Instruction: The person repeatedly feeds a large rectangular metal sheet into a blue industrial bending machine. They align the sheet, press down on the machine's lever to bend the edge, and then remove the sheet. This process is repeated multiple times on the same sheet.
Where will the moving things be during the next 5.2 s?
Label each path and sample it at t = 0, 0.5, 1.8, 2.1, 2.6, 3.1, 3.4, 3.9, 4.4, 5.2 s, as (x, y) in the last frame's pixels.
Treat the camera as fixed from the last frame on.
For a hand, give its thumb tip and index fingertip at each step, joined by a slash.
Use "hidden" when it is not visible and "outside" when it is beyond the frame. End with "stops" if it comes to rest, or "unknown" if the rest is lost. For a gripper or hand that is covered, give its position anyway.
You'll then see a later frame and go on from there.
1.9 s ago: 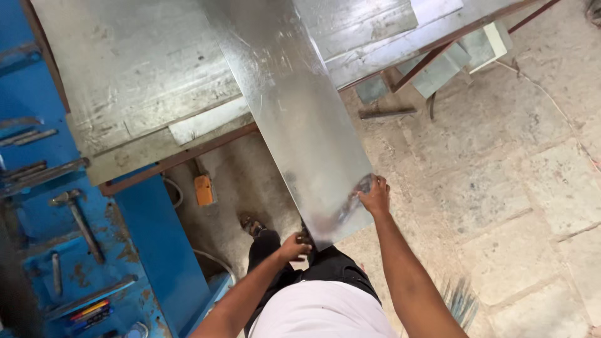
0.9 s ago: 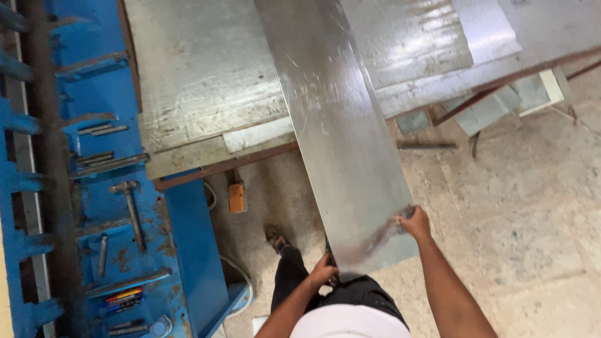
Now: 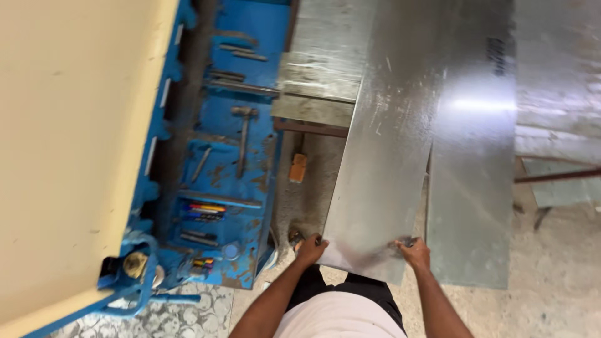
plain long galvanized metal sheet: (394, 122) (367, 132) (345, 79) (314, 83) (252, 100) (240, 95) (237, 107) (232, 126) (225, 127) (221, 121)
left hand: (332, 239)/(323, 233) (276, 223)/(268, 218) (304, 242)/(301, 244) (278, 250)/(276, 251) (247, 252)/(245, 254) (217, 244)/(218, 245) (198, 235)/(198, 234) (202, 226)/(197, 234) (226, 196)/(206, 196) (215, 197)/(215, 193)
right hand: (390, 238)/(411, 238) (349, 238)/(358, 236) (334, 219)/(334, 215) (310, 220)/(312, 222) (274, 220)/(275, 222) (278, 176)/(276, 167) (253, 156)/(242, 139) (251, 121)/(239, 102) (265, 102)/(253, 96) (259, 87)/(252, 85)

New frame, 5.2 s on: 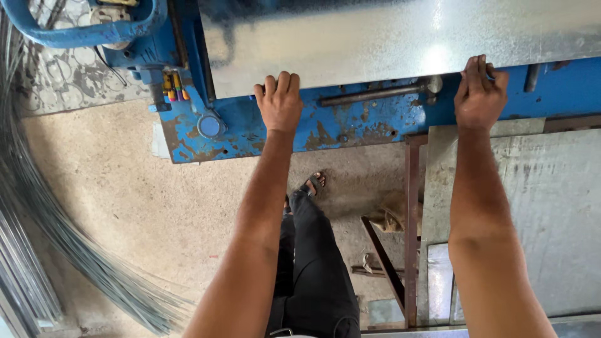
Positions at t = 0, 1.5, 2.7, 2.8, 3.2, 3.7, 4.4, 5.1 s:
plain long galvanized metal sheet: (404, 39) (404, 34) (402, 42) (403, 41) (405, 39) (410, 34) (392, 26) (385, 29)
left hand: (284, 84)/(290, 82) (293, 80)/(297, 75) (293, 82)/(298, 75) (293, 82)/(298, 75) (293, 79)/(298, 72) (296, 78)/(299, 71) (292, 73)/(296, 63) (289, 73)/(293, 61)
right hand: (471, 73)/(472, 61) (473, 79)/(473, 56) (468, 71)/(472, 57) (469, 69)/(474, 56) (470, 69)/(474, 56) (470, 67)/(476, 53) (433, 72)/(466, 48) (356, 65)/(371, 43)

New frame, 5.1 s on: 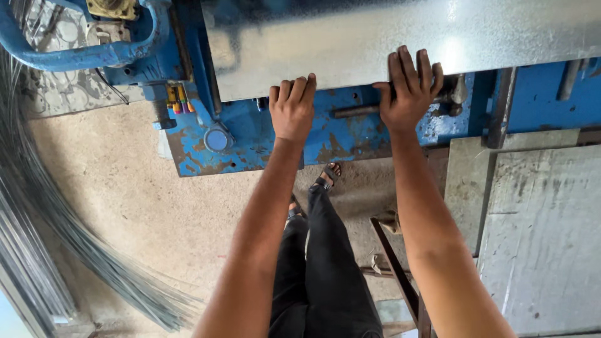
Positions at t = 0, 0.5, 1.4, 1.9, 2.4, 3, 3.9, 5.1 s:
plain long galvanized metal sheet: (408, 42) (403, 43) (394, 51) (401, 47) (450, 23) (438, 28) (425, 35) (462, 12)
right hand: (376, 78)/(392, 55) (377, 76)/(392, 53) (372, 82)/(389, 56) (371, 83)/(391, 52) (376, 78)/(396, 48) (376, 79)/(395, 49) (375, 80)/(394, 50) (374, 71)/(397, 39)

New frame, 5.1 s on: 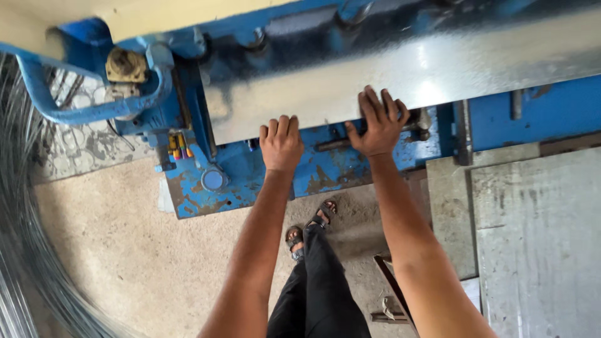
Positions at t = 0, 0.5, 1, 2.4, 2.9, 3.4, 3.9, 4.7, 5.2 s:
plain long galvanized metal sheet: (408, 70) outside outside outside outside outside outside outside outside
left hand: (291, 128)/(293, 119) (316, 176)/(305, 154) (242, 182)/(223, 170) (269, 296)/(272, 288) (267, 330)/(273, 313) (265, 337)/(268, 318) (255, 336)/(260, 319) (266, 290)/(273, 270) (291, 296)/(291, 284)
right hand: (347, 119)/(362, 93) (359, 157)/(375, 126) (352, 203)/(388, 207) outside outside outside outside outside outside

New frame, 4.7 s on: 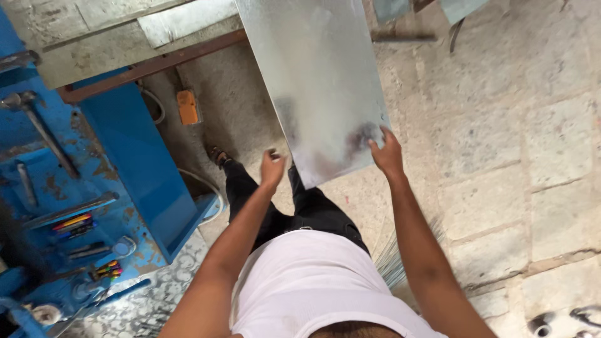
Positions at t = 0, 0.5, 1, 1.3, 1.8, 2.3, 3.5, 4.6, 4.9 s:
long metal sheet stamped AM/NS India: (319, 84) (302, 87) (305, 89) (308, 83) (302, 77) (317, 30) (55, 83) outside outside
left hand: (285, 155)/(274, 149) (289, 135)/(281, 134) (291, 151)/(294, 154) (293, 154)/(293, 156) (315, 174)/(313, 179) (328, 184)/(323, 182) (168, 216)/(152, 217) (210, 210)/(215, 208) (197, 247)/(203, 240)
right hand: (370, 141)/(382, 125) (330, 121)/(340, 95) (394, 65)/(420, 34) (304, 141)/(321, 120) (379, 135)/(398, 116) (394, 132)/(411, 126) (241, 187)/(246, 182) (222, 111)/(226, 110) (162, 88)/(167, 87)

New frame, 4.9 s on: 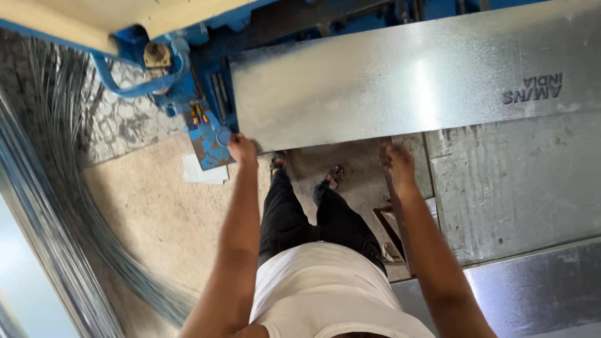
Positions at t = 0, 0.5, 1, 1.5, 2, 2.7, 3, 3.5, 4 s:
long metal sheet stamped AM/NS India: (418, 80) (378, 55) (362, 45) (339, 44) (323, 36) (331, 30) (335, 35) (340, 36) (334, 35)
left hand: (238, 130)/(242, 134) (225, 126)/(227, 127) (229, 101)/(231, 103) (230, 72)/(231, 71) (221, 50)/(223, 51) (247, 70)/(232, 53) (277, 75)/(258, 58) (271, 77)/(269, 66) (275, 67)/(275, 57)
right hand: (388, 148)/(385, 147) (342, 124)/(345, 104) (347, 84)/(351, 66) (353, 43)/(356, 24) (349, 26)/(352, 15) (377, 54)/(377, 34) (386, 52)/(380, 36) (387, 53)/(385, 43) (397, 37)/(398, 18)

